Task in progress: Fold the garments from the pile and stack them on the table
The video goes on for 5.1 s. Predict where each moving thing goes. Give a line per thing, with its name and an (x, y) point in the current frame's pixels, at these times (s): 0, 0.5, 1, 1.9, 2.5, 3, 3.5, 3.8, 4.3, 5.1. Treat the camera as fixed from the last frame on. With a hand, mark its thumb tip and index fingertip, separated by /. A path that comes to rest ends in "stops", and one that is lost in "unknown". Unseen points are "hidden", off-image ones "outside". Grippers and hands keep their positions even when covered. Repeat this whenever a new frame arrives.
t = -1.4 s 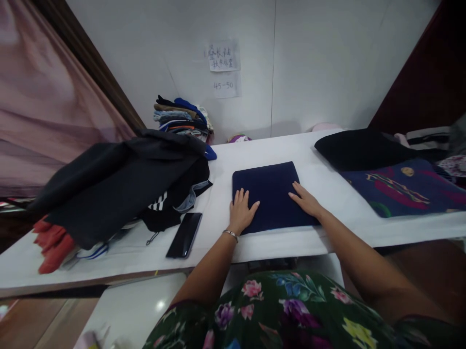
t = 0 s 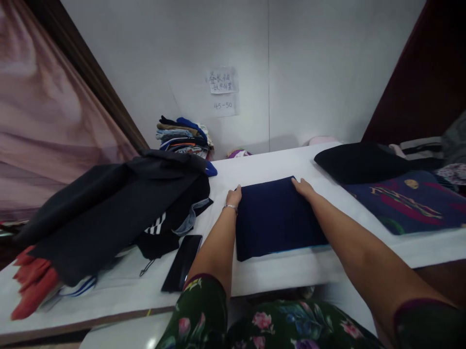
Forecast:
folded navy garment with light blue trim: (275, 217) (275, 217) (277, 216) (273, 214) (276, 216) (268, 200) stops
right hand: (291, 178)/(298, 179) (291, 182)/(295, 186) (296, 185)/(303, 185) (295, 210)/(293, 200) (304, 193)/(303, 197) (290, 182)/(290, 185) (308, 197)/(308, 198) (303, 206)/(307, 202) (305, 220)/(305, 201) (313, 227)/(300, 208)

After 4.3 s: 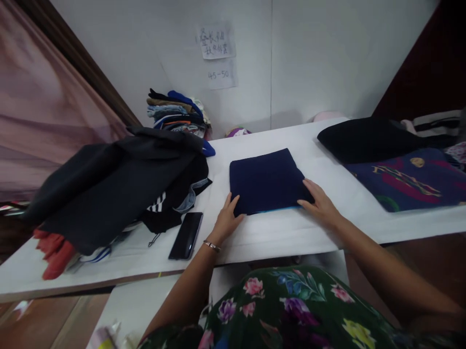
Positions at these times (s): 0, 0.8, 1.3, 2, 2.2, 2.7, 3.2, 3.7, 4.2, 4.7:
folded navy garment with light blue trim: (267, 181) (265, 183) (265, 183) (265, 183) (265, 184) (264, 184) (265, 188) (352, 169) (453, 160) (430, 168)
left hand: (243, 215)/(239, 195) (229, 215)/(235, 198) (255, 176)/(246, 169) (244, 169)/(237, 166) unknown
right hand: (301, 198)/(302, 180) (309, 204)/(297, 187) (270, 168)/(276, 159) (277, 162)/(282, 157) (288, 165)/(294, 160) (291, 172)/(288, 179) (294, 178)/(292, 174) (381, 162)/(371, 153) outside (460, 170)/(455, 162)

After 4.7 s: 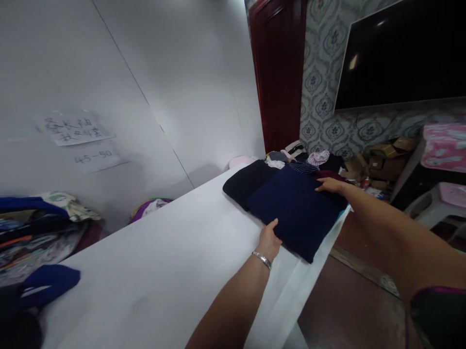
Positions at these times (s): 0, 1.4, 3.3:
left hand: (280, 219)/(278, 216) (243, 196)/(233, 193) (319, 319)/(317, 315)
right hand: (315, 189)/(311, 183) (269, 188)/(272, 179) (364, 198)/(357, 197)

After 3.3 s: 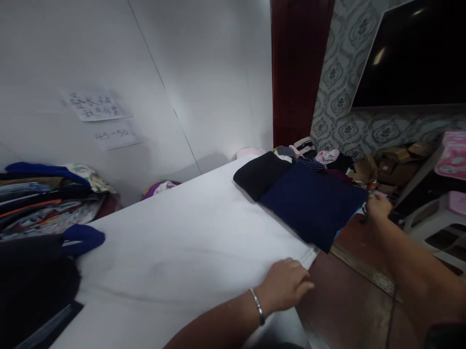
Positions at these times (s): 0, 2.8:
dark gray blazer: (29, 281) outside
left hand: (314, 287)/(312, 285) outside

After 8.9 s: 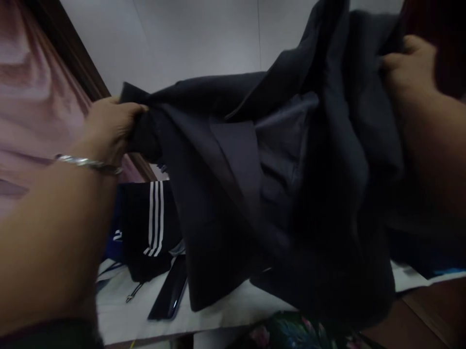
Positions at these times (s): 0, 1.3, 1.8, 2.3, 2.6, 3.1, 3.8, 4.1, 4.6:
dark gray blazer: (280, 184) (281, 223) (282, 241) (274, 240) (274, 240) (268, 237) (269, 234) (270, 236) (276, 239)
left hand: (152, 110)/(146, 105) (220, 225)/(220, 221) (214, 263)/(206, 257) (233, 239)/(229, 228) (235, 240)/(230, 229) (233, 214)/(235, 214) (237, 199)/(238, 200) (255, 198)/(255, 201) (272, 199)/(265, 204)

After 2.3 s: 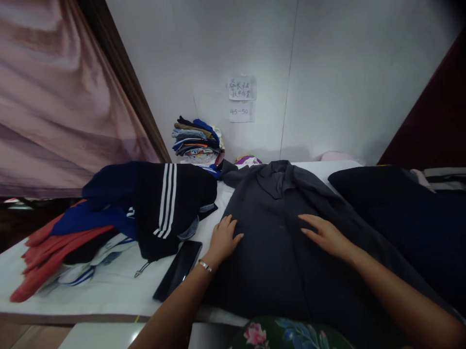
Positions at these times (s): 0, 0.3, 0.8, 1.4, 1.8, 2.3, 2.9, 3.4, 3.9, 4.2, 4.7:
dark gray blazer: (285, 242) (285, 242) (277, 239) (278, 235) (278, 237) (284, 241) (289, 240) (287, 241) (290, 239) stops
left hand: (240, 235)/(237, 222) (241, 236)/(237, 224) (242, 208)/(244, 209) (247, 193)/(248, 194) (267, 195)/(266, 198) (285, 198)/(276, 203) (291, 182)/(287, 182) (286, 185)/(282, 187) (294, 178)/(290, 178) (297, 196)/(293, 185) (307, 249)/(306, 245)
right hand: (304, 229)/(296, 218) (272, 221)/(270, 209) (274, 223)/(274, 214) (279, 214)/(277, 219) (285, 212)/(284, 202) (323, 194)/(325, 187) (336, 194)/(337, 188) (333, 195)/(332, 190) (329, 195)/(330, 189) (329, 195)/(329, 189) (308, 189)/(310, 181)

